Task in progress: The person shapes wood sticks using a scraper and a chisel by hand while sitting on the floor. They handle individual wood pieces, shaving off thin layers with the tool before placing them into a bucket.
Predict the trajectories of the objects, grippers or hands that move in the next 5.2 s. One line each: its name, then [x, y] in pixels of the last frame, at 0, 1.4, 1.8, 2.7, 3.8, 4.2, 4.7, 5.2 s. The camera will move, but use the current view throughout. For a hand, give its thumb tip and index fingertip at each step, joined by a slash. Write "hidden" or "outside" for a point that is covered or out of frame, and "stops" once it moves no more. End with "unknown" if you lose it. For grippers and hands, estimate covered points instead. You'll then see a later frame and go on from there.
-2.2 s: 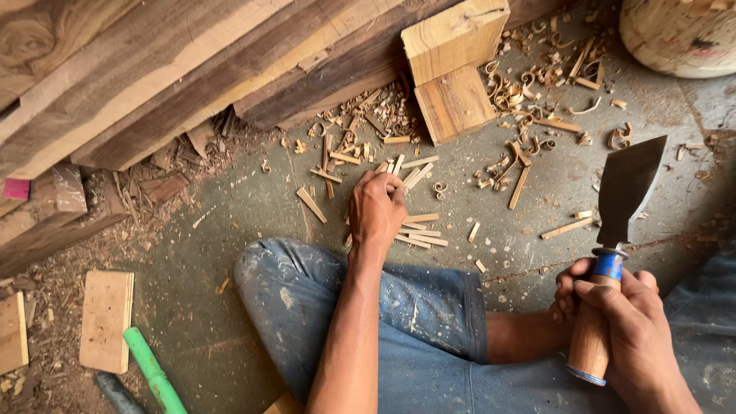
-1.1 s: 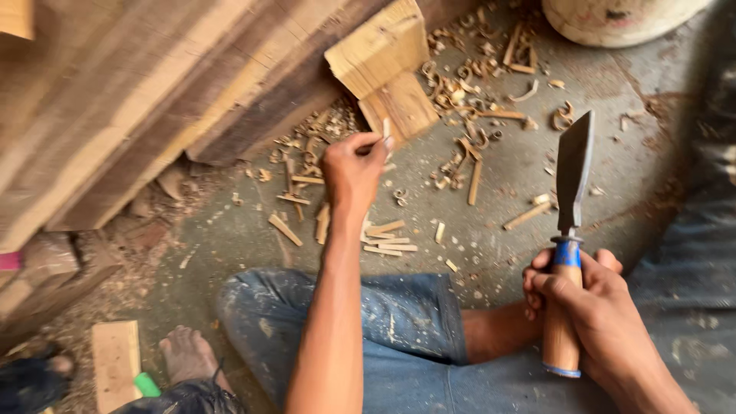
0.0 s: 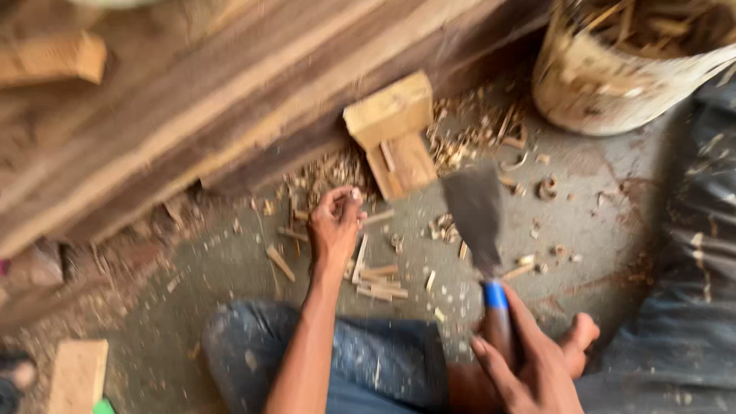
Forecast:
wide metal scraper with blue-banded wooden handle: [490, 274] [412, 244] [412, 245] [406, 234] [407, 226] [408, 230] [455, 249] [506, 225]
left hand: [356, 197]/[353, 191] [400, 247]/[390, 218] [399, 246]/[389, 217] [393, 233]/[388, 206] [393, 226]/[391, 202] [385, 211]/[384, 198] [380, 157]/[374, 150] [357, 168]/[362, 153]
right hand: [507, 292]/[566, 305] [428, 274]/[432, 258] [423, 270]/[427, 259] [415, 252]/[412, 270] [412, 245]/[405, 262] [421, 252]/[415, 270] [462, 279]/[450, 296] [510, 259]/[482, 260]

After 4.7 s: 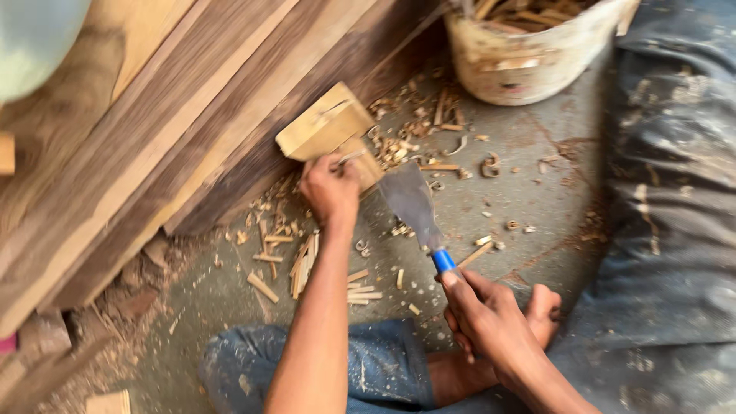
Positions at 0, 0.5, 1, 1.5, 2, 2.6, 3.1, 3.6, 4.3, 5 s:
wide metal scraper with blue-banded wooden handle: [437, 246] [482, 212] [479, 219] [472, 223] [434, 238] [424, 240] [430, 235] [395, 230] [378, 225] [402, 220]
thin flat wood stick: [352, 155] [348, 165] [341, 171] [334, 177] [343, 160] [343, 160] [338, 171] [329, 157] stops
left hand: [348, 165]/[341, 159] [328, 180]/[330, 163] [347, 177]/[351, 170] [336, 189]/[328, 189] [341, 189]/[337, 193] [356, 165]/[350, 165] [338, 165]/[339, 173] [374, 200]/[347, 201] [349, 196]/[350, 208] [327, 190]/[332, 196]
right hand: [448, 276]/[442, 295] [492, 247]/[466, 253] [488, 250]/[464, 257] [482, 252]/[461, 258] [446, 263]/[440, 278] [432, 265]/[428, 280] [434, 261]/[436, 283] [401, 248]/[403, 274] [385, 245]/[391, 273] [416, 243]/[413, 273]

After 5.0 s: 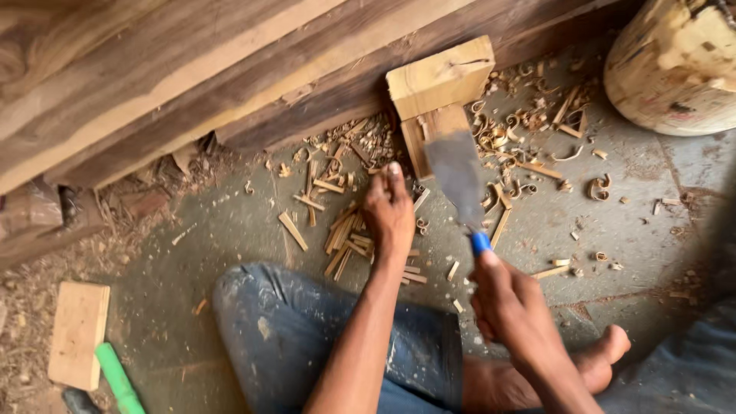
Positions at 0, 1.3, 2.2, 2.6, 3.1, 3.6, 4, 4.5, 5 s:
wide metal scraper with blue-banded wooden handle: [476, 229] [545, 220] [517, 236] [512, 238] [516, 236] [518, 238] [518, 231] [520, 235] [515, 231]
thin flat wood stick: [424, 130] [680, 138] hidden hidden hidden hidden hidden hidden hidden
thin flat wood stick: hidden hidden hidden hidden [357, 285] [407, 181] [426, 173] [422, 158] [420, 161]
left hand: [395, 175]/[395, 182] [627, 162]/[626, 137] [368, 270]/[370, 261] [413, 299]/[413, 282] [375, 263]/[372, 252] [410, 179]/[405, 174] [411, 187]/[411, 183] [411, 169]/[407, 170] [414, 171]/[413, 168]
right hand: [487, 257]/[470, 285] [550, 233]/[512, 256] [512, 264]/[501, 277] [509, 265]/[498, 277] [509, 263]/[499, 276] [502, 265]/[496, 281] [496, 262]/[493, 277] stops

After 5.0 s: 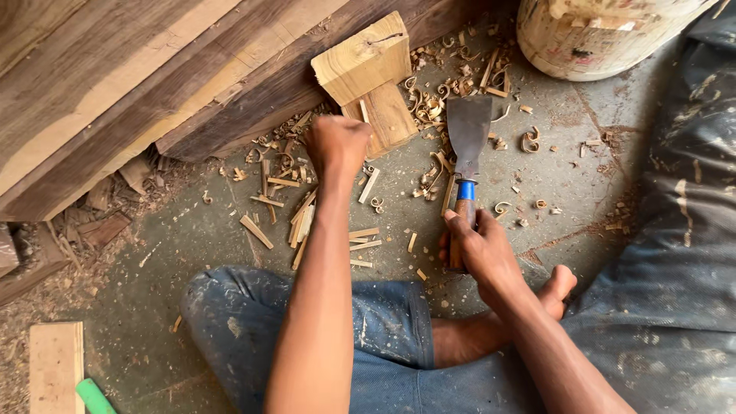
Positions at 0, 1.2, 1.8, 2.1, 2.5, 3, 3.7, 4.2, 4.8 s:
wide metal scraper with blue-banded wooden handle: [466, 178] [398, 213] [393, 200] [400, 217] [393, 192] [464, 194] [468, 191] [469, 183] [464, 179]
thin flat wood stick: [363, 113] [345, 119] [345, 119] [345, 119] [345, 119] [345, 119] [361, 116] [391, 93] outside
left hand: [362, 132]/[361, 129] [362, 177]/[354, 183] [366, 159]/[358, 170] [367, 178]/[364, 192] [362, 145]/[350, 166] [353, 124]/[344, 129] [357, 131]/[353, 129] [380, 113]/[378, 113] outside
right hand: [448, 212]/[448, 224] [407, 234]/[403, 256] [397, 223]/[400, 254] [407, 237]/[410, 271] [394, 211]/[400, 247] [472, 218]/[458, 252] [468, 222]/[457, 248] [468, 216]/[456, 243] [460, 209]/[453, 233]

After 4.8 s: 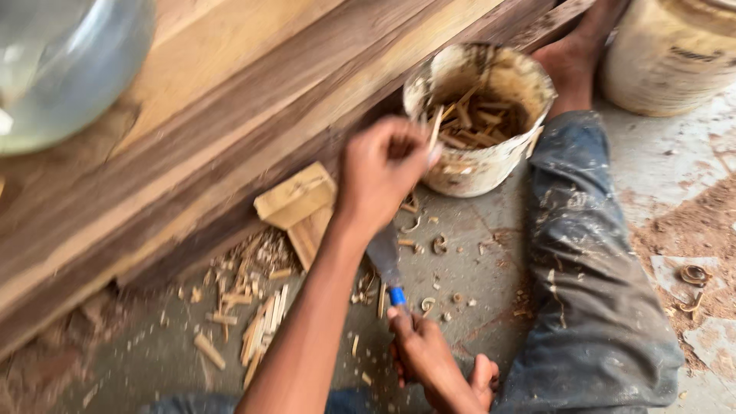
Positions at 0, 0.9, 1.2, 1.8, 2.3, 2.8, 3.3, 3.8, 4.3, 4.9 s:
wide metal scraper with blue-banded wooden handle: [393, 284] [392, 298] [392, 294] hidden hidden hidden [426, 333] [406, 344] [359, 358] [337, 358]
thin flat wood stick: hidden hidden hidden hidden hidden hidden [289, 283] [292, 262] stops
left hand: [431, 153]/[427, 145] [239, 350]/[235, 347] [260, 342]/[259, 339] [269, 346]/[259, 334] [224, 404]/[219, 394] [246, 381]/[245, 373] [306, 293]/[306, 287] [307, 261]/[306, 267] [311, 341]/[301, 323] [330, 357]/[314, 327]
right hand: [392, 312]/[392, 334] [390, 329]/[397, 345] [389, 322]/[398, 334] [357, 344]/[364, 353] unknown

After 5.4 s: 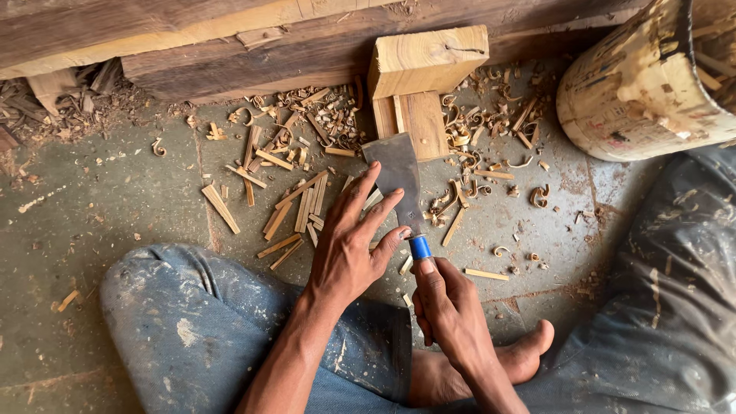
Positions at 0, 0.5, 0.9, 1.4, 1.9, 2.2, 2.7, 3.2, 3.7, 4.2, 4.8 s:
wide metal scraper with blue-banded wooden handle: [416, 233] [411, 231] [410, 222] [416, 214] [414, 219] [413, 217] [415, 183] [477, 277] [454, 266] [480, 270] [435, 248]
thin flat wood stick: [398, 114] [398, 114] [398, 114] [398, 114] [398, 114] [398, 114] [398, 114] [398, 114] [386, 133] [388, 133] [375, 125]
left hand: [402, 230]/[396, 191] [396, 227]/[394, 188] [393, 217]/[393, 173] [399, 211]/[400, 166] [433, 232]/[400, 178] [434, 225]/[401, 170] [434, 188]/[405, 135] [409, 143]/[401, 132] [397, 153]/[397, 148] [385, 134]/[381, 133] [372, 120]/[354, 131]
right hand: [424, 260]/[409, 280] [419, 253]/[407, 289] [414, 244]/[406, 283] [425, 237]/[414, 273] [426, 252]/[413, 286] [423, 240]/[408, 276] [423, 209]/[411, 247] [478, 303]/[469, 343] [460, 285]/[445, 309] [470, 327]/[487, 300] [445, 271]/[427, 308]

